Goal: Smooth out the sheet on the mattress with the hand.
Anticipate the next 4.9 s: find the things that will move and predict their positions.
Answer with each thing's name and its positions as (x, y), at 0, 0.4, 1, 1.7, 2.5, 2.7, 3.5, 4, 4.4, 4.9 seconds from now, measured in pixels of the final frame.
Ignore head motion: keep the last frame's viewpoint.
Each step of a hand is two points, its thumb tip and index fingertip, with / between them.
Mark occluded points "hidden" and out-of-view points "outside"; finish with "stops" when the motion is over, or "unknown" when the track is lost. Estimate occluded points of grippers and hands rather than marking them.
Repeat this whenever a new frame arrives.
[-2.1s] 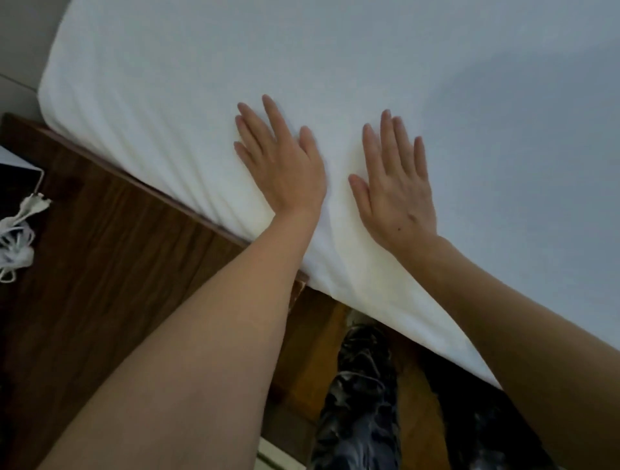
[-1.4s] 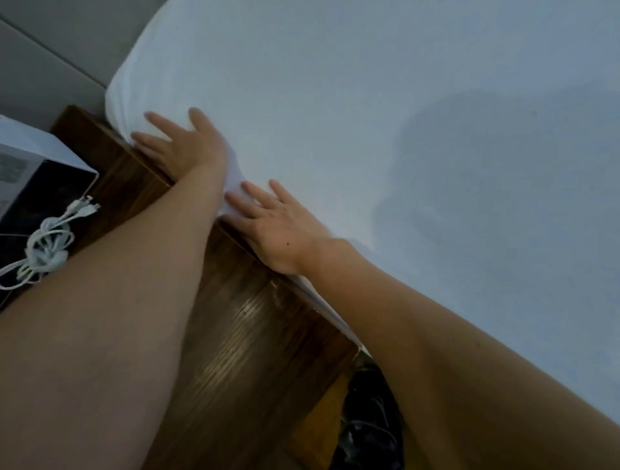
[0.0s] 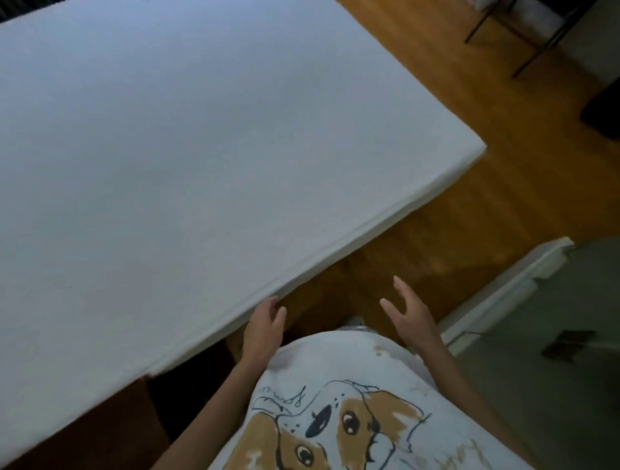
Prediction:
left hand: (284, 306)/(279, 297) (395, 245)/(393, 240) (546, 143)/(539, 142) outside outside outside outside outside outside outside
right hand: (383, 299)/(393, 276) (488, 250)/(495, 236) (601, 194)/(611, 196) outside outside outside outside outside outside outside

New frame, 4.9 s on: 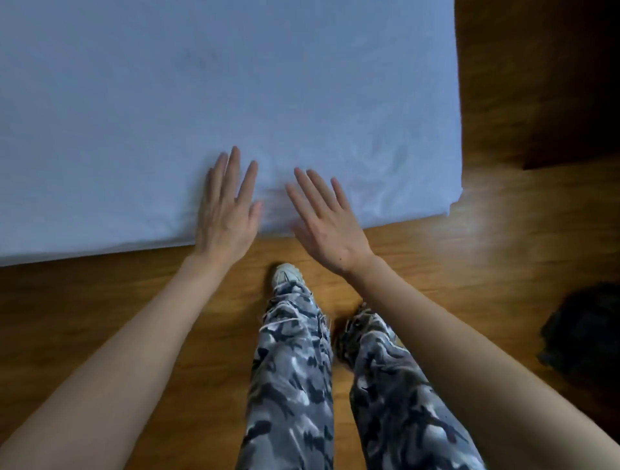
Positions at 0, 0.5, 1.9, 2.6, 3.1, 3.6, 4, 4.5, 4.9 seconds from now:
left hand: (257, 198)/(250, 161) (280, 265)/(278, 233) (186, 181)/(151, 161) (418, 269)/(420, 225) outside outside unknown
right hand: (300, 219)/(294, 182) (314, 238)/(302, 209) (232, 184)/(241, 147) (464, 230)/(494, 206) outside unknown

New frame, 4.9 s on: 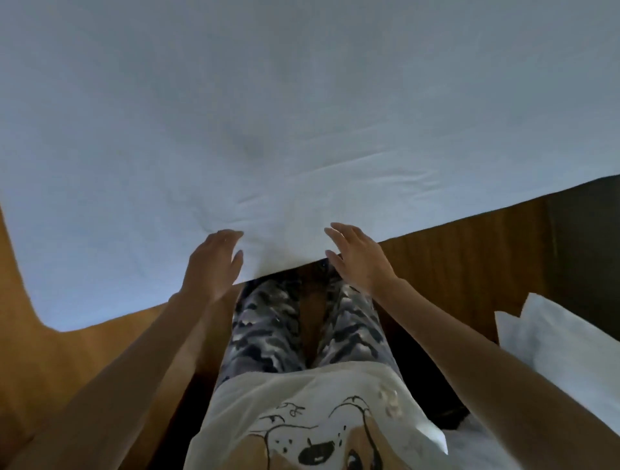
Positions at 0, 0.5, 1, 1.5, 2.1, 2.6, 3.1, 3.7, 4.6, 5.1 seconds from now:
left hand: (237, 254)/(238, 236) (242, 212)/(234, 195) (252, 265)/(239, 246) (261, 242)/(254, 226) (335, 235)/(324, 214) (378, 204)/(365, 186) (382, 203)/(373, 184) (465, 172)/(459, 154) (520, 205)/(520, 187) (589, 71)/(584, 49)
right hand: (328, 249)/(329, 227) (287, 199)/(285, 182) (252, 258)/(241, 237) (287, 231)/(277, 213) (337, 244)/(330, 224) (402, 218)/(397, 197) (413, 209)/(417, 189) (489, 162)/(490, 144) (539, 177)/(546, 155) (614, 57)/outside

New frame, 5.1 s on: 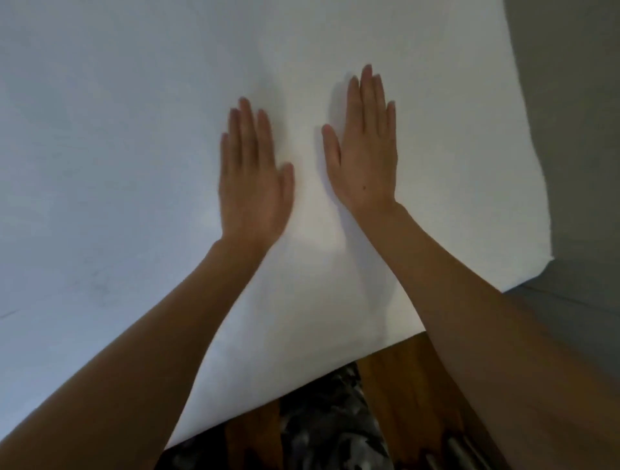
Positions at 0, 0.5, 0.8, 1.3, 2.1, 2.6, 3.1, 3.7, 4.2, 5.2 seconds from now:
left hand: (279, 161)/(250, 115) (469, 266)/(462, 226) (464, 261)/(470, 223) outside outside outside outside outside unknown
right hand: (330, 125)/(358, 86) (481, 263)/(501, 241) (484, 262)/(506, 241) (163, 77)/(174, 28) outside outside outside (19, 156)/(52, 84) unknown

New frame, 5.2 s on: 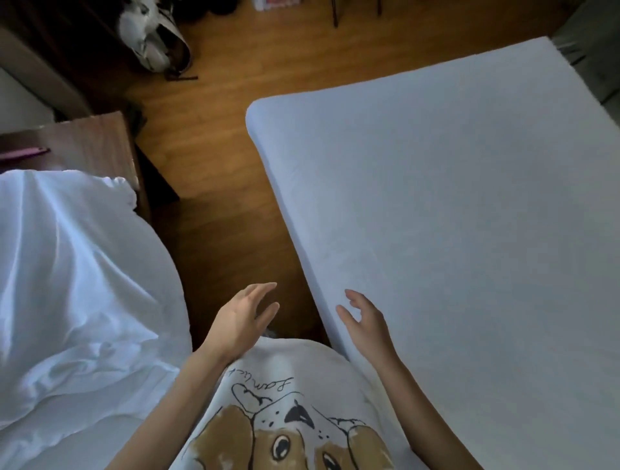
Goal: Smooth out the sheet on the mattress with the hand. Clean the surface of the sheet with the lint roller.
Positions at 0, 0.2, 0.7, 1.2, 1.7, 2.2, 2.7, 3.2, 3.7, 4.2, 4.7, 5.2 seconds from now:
lint roller with pink handle: (19, 154) (19, 154) (19, 154) (19, 154) (19, 154) outside outside outside (24, 153) (38, 118) (125, 52) (271, 46)
left hand: (276, 301)/(274, 280) (224, 227)/(223, 213) (150, 129)/(141, 127) (79, 87)/(69, 89) outside outside outside outside outside outside (112, 32)/(98, 17) outside/(270, 1)
right hand: (338, 304)/(343, 287) (282, 229)/(289, 216) (219, 104)/(218, 102) (132, 45)/(130, 47) (13, 69)/(15, 73) outside outside/(1, 147) outside/(1, 138) (19, 127)/(26, 129) (38, 93)/(46, 97) (133, 35)/(140, 43) (276, 37)/(278, 47)

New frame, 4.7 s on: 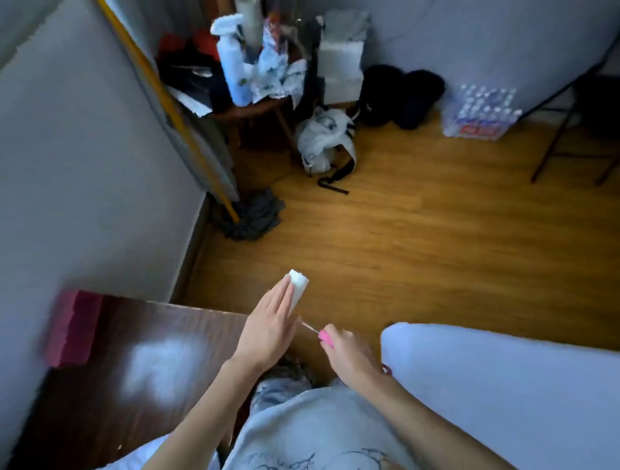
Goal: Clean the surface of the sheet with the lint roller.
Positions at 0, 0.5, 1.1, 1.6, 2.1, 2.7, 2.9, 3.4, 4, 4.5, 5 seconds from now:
lint roller with pink handle: (300, 305) (520, 409) (564, 468) (522, 454) (575, 468) outside outside outside outside outside outside
left hand: (298, 323)/(291, 289) (560, 420)/(553, 384) outside (526, 371)/(530, 367) (520, 388)/(533, 383) (537, 397)/(548, 392) (543, 405)/(555, 401) (549, 410)/(567, 410) (548, 410)/(569, 410) (548, 410)/(569, 409) (553, 403)/(569, 406)
right hand: (322, 336)/(324, 335) outside/(534, 468) outside (518, 464)/(507, 464) outside outside outside outside outside outside outside

